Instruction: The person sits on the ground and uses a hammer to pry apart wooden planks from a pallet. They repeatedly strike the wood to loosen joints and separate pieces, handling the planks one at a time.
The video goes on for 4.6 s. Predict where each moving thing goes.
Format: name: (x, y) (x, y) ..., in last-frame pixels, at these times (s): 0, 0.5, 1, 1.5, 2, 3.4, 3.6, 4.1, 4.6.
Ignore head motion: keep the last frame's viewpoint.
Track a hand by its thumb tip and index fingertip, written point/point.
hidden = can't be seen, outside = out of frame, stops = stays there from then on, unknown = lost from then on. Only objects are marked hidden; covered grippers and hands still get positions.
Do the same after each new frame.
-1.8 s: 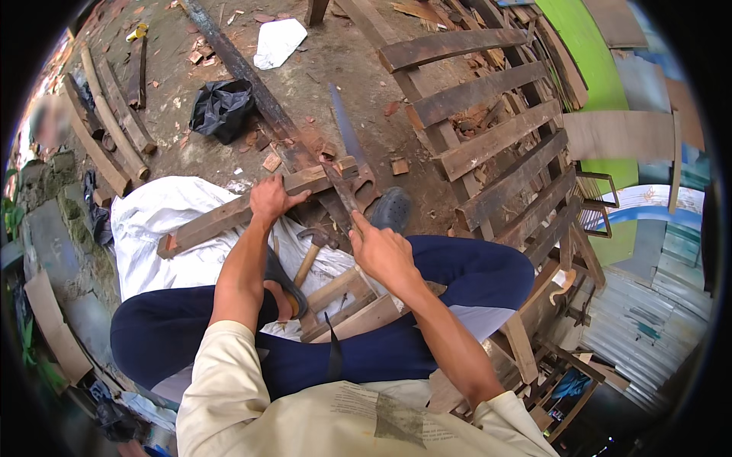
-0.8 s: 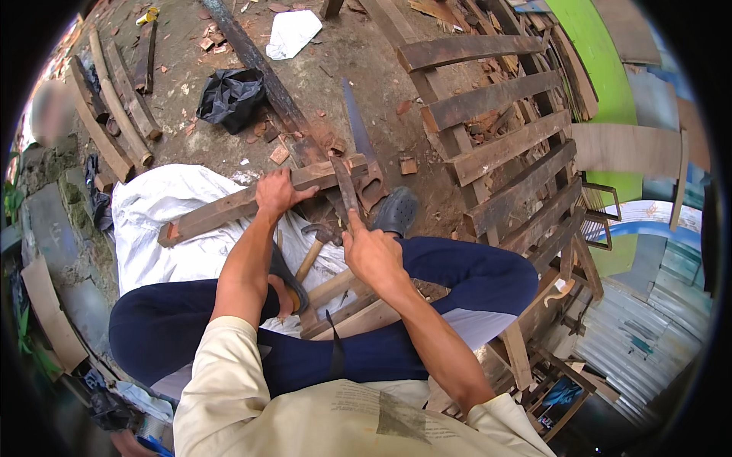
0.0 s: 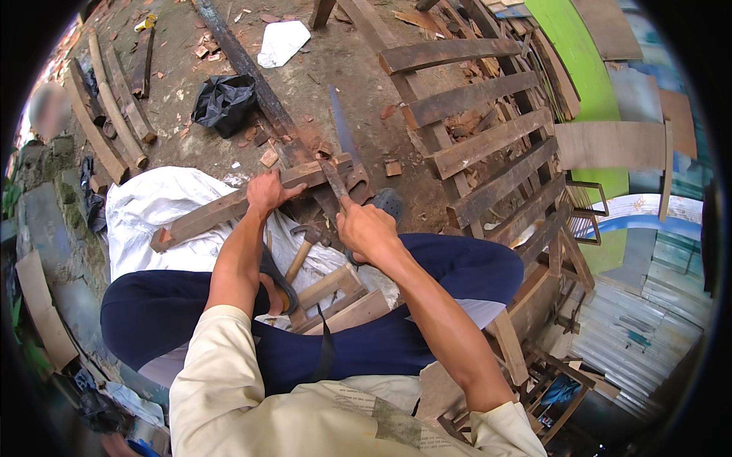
machete with wooden handle: (337, 187) (343, 191) (338, 192) (334, 183) (341, 186) (398, 190) (398, 190) (395, 191) (372, 211)
left hand: (304, 188)/(274, 175) (308, 189)/(277, 176) (305, 189)/(275, 177) (306, 190)/(274, 179) (307, 190)/(277, 179) (335, 182)/(332, 173) (336, 183)/(331, 172) (341, 201)/(331, 173) (308, 195)/(289, 173)
right hand: (344, 216)/(351, 207) (354, 213)/(361, 200) (342, 223)/(350, 210) (338, 210)/(347, 197) (352, 208)/(360, 195) (398, 210)/(402, 199) (399, 214)/(403, 203) (395, 215)/(402, 205) (386, 255)/(390, 226)

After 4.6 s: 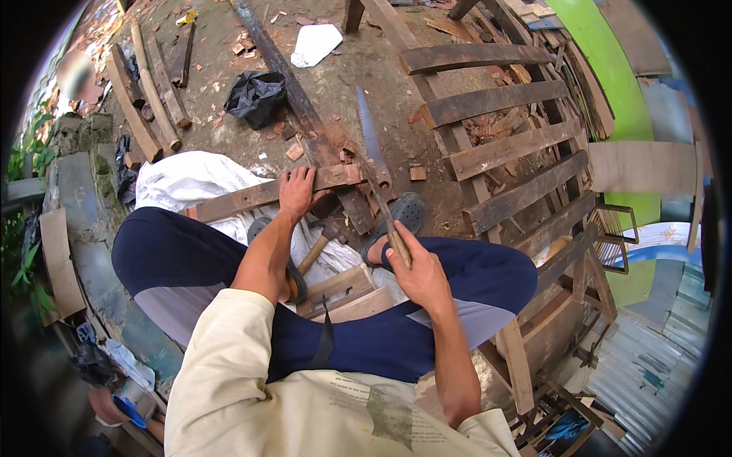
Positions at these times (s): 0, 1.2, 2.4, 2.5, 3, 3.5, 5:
machete with wooden handle: (382, 206) (355, 191) (353, 178) (355, 191) (358, 191) (355, 177) (348, 179)
right hand: (391, 250)/(401, 223) (352, 224)/(367, 221) (359, 207)/(369, 203) (357, 216)/(369, 213) (362, 222)/(375, 220) (360, 200)/(370, 198) (342, 204)/(354, 188)

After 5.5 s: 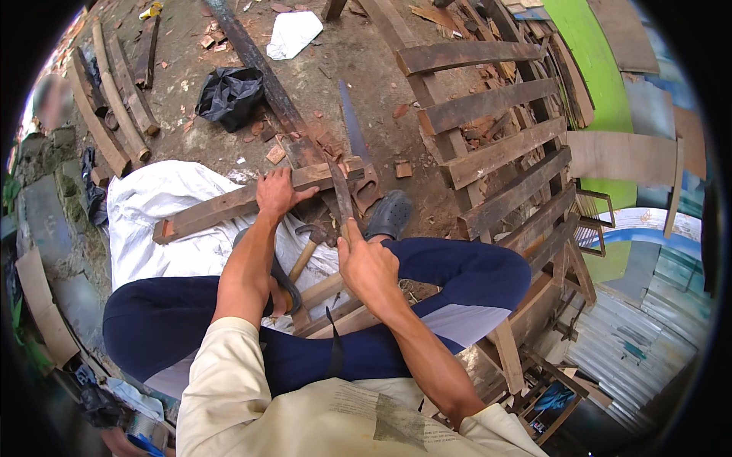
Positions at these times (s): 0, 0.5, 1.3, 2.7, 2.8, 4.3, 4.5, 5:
notched brown wooden plank: (258, 197) (260, 195) (255, 197) (258, 199) (258, 199) (372, 57) (424, 23) (462, 17)
machete with wooden handle: (344, 201) (361, 210) (358, 209) (363, 161) (362, 154) (359, 172) stops
left hand: (316, 191)/(287, 173) (317, 190)/(287, 173) (316, 191)/(284, 171) (258, 192)/(253, 210) (255, 190)/(260, 199) (358, 107)/(327, 56) (423, 48)/(390, 11) (458, 29)/(444, 4)
right hand: (341, 242)/(353, 221) (375, 254)/(382, 232) (368, 247)/(379, 233) (370, 191)/(375, 167) (375, 192)/(381, 168) (397, 156)/(402, 133) (420, 159)/(423, 136) (473, 105)/(483, 90)

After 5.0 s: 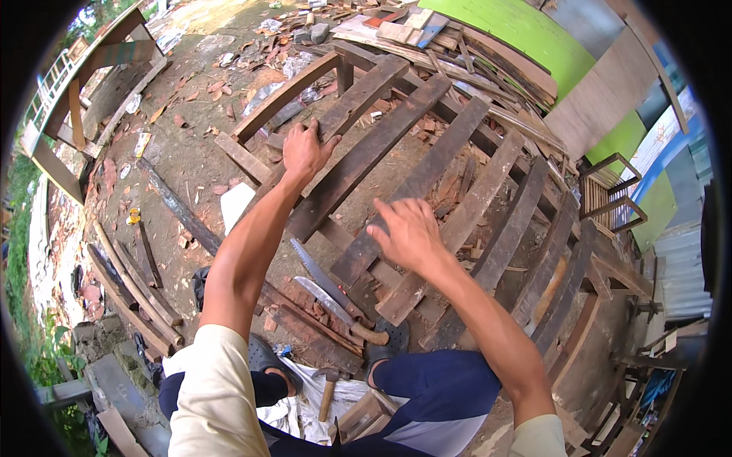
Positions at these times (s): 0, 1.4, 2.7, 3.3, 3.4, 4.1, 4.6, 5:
notched brown wooden plank: (334, 121) (326, 124) stops
left hand: (337, 139)/(313, 122) (310, 142)/(290, 136) (278, 180)/(259, 159) (307, 157)/(276, 144) (309, 156)/(280, 147) (308, 155)/(280, 143) (307, 157)/(278, 134) (308, 160)/(282, 141)
right hand: (370, 233)/(378, 201) (378, 201)/(385, 190) (383, 199)/(389, 189) stops

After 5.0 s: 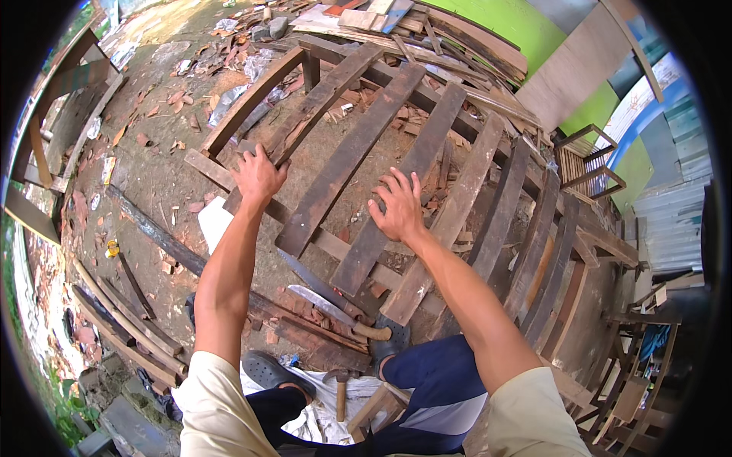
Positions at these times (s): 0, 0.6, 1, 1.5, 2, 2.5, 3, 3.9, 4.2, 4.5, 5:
short dark wooden block: (317, 343) (317, 343) (317, 343) (317, 343) (317, 343) (317, 343) (317, 343) (314, 326) (292, 338) (298, 327) (298, 330)
left hand: (287, 165)/(257, 149) (292, 158)/(271, 122) (300, 147)/(285, 115) (339, 147)/(288, 122) (322, 236)/(303, 205) (280, 365)/(252, 343) (287, 399)/(264, 381) (298, 398)/(284, 389) (296, 403)/(284, 395) (281, 396)/(272, 389) (201, 372)/(196, 374)

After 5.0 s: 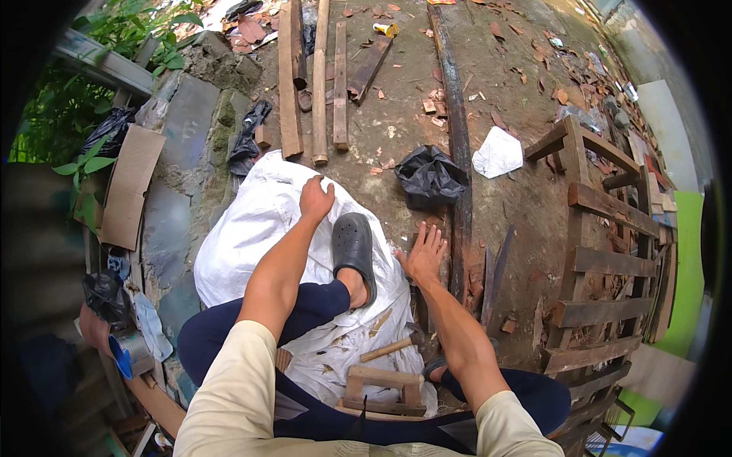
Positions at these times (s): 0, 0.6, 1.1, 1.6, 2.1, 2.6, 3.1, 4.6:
short dark wooden block: (429, 272) (429, 272) (429, 272) (425, 265) (430, 275) (428, 313) stops
long plank with attached dark piece: (288, 80) (289, 85) (292, 73) (275, 93) (287, 128) (293, 182) (306, 238) (350, 272)
left hand: (331, 184)/(320, 178) (299, 155)/(274, 154) (302, 139)/(280, 148) (286, 167)/(253, 166) (320, 212)/(284, 207) (335, 278)/(312, 280) (328, 327)/(369, 310) (385, 289)/(387, 285)
right hand: (398, 254)/(427, 225) (386, 246)/(409, 228) (384, 250)/(409, 227) (423, 292)/(446, 271) (428, 281)/(446, 262) (396, 320)/(411, 290) (351, 288)/(351, 301) (386, 353)/(393, 338)

